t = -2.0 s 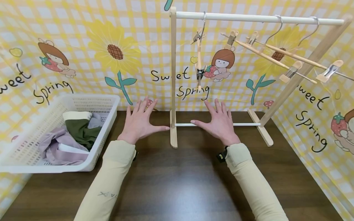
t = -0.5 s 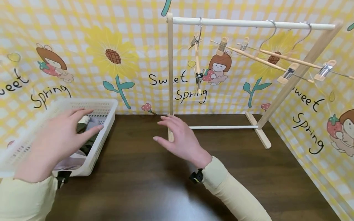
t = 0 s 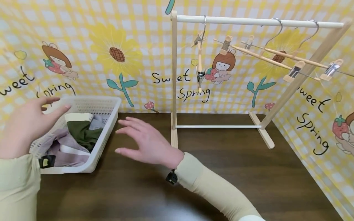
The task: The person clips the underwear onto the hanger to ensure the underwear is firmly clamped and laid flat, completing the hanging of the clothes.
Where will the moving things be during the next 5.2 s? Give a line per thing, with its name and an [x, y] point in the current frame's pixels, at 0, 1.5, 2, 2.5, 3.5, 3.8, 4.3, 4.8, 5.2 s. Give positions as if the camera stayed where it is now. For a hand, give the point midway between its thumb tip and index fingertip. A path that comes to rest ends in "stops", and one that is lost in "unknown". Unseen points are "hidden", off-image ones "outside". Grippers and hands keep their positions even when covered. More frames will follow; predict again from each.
light purple underwear: [65, 150] hidden hidden [77, 131] [109, 121] [122, 127] [136, 132] [146, 130] [177, 137]
right hand: [113, 141] [80, 174] [79, 175] [79, 175] [116, 135] [129, 121] [142, 121] [163, 113] [178, 110]

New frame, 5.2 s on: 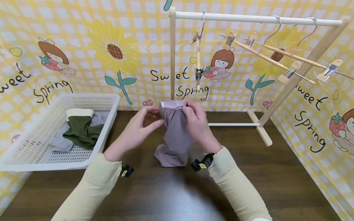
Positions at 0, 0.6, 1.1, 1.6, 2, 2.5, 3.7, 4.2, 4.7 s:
light purple underwear: [176, 135] [195, 136] [213, 137] [197, 164] [189, 175] [190, 173] [181, 177] [177, 169] [177, 171]
left hand: [156, 115] [175, 140] [178, 163] [173, 197] [160, 176] [170, 167] [154, 134] [151, 124] [150, 125]
right hand: [177, 107] [203, 98] [228, 88] [184, 104] [183, 119] [198, 149] [188, 135] [195, 129] [194, 127]

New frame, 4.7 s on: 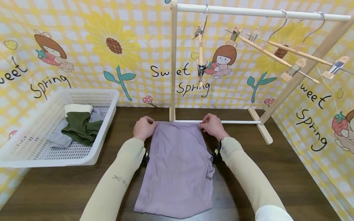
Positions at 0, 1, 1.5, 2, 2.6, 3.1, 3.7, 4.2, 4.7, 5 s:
left hand: [150, 122] [164, 165] [164, 175] [165, 176] [164, 200] [161, 205] [169, 164] [159, 154] [151, 207] [151, 215]
right hand: [194, 124] [206, 156] [201, 156] [208, 154] [204, 162] [198, 163] [196, 158] [191, 150] [198, 203] [202, 209]

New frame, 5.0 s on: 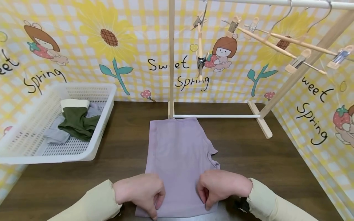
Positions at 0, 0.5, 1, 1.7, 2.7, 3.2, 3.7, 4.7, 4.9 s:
left hand: [151, 211] [170, 165] [168, 99] [166, 72] [168, 75] stops
right hand: [201, 204] [191, 178] [191, 169] [209, 129] [321, 76] unknown

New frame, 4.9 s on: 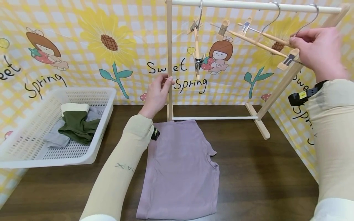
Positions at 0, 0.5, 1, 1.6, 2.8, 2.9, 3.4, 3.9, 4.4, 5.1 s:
wooden clip hanger: [292, 45] [302, 42] [303, 53] [292, 73] [258, 94] [253, 96] [242, 102] [224, 110] [207, 122] [182, 137]
left hand: [167, 78] [167, 78] [167, 77] [167, 77] [167, 78] [167, 78] [166, 76] [158, 79] [160, 98] [160, 139]
right hand: [282, 39] [291, 34] [295, 47] [283, 67] [252, 90] [248, 92] [235, 98] [218, 108] [200, 120] [177, 132]

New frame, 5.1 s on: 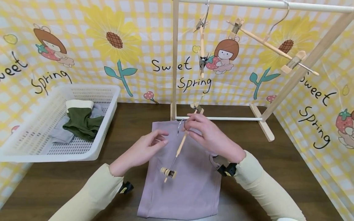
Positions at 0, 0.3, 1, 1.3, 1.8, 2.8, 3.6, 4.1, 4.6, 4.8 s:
wooden clip hanger: [185, 136] [173, 146] [151, 156] [148, 157] [145, 161] [146, 158] [147, 156] stops
left hand: [163, 137] [154, 141] [133, 129] [133, 127] [137, 128] [141, 133] [143, 130] stops
right hand: [180, 132] [167, 139] [142, 151] [139, 151] [136, 154] [153, 130] [153, 122] [150, 131] [150, 128] [154, 125]

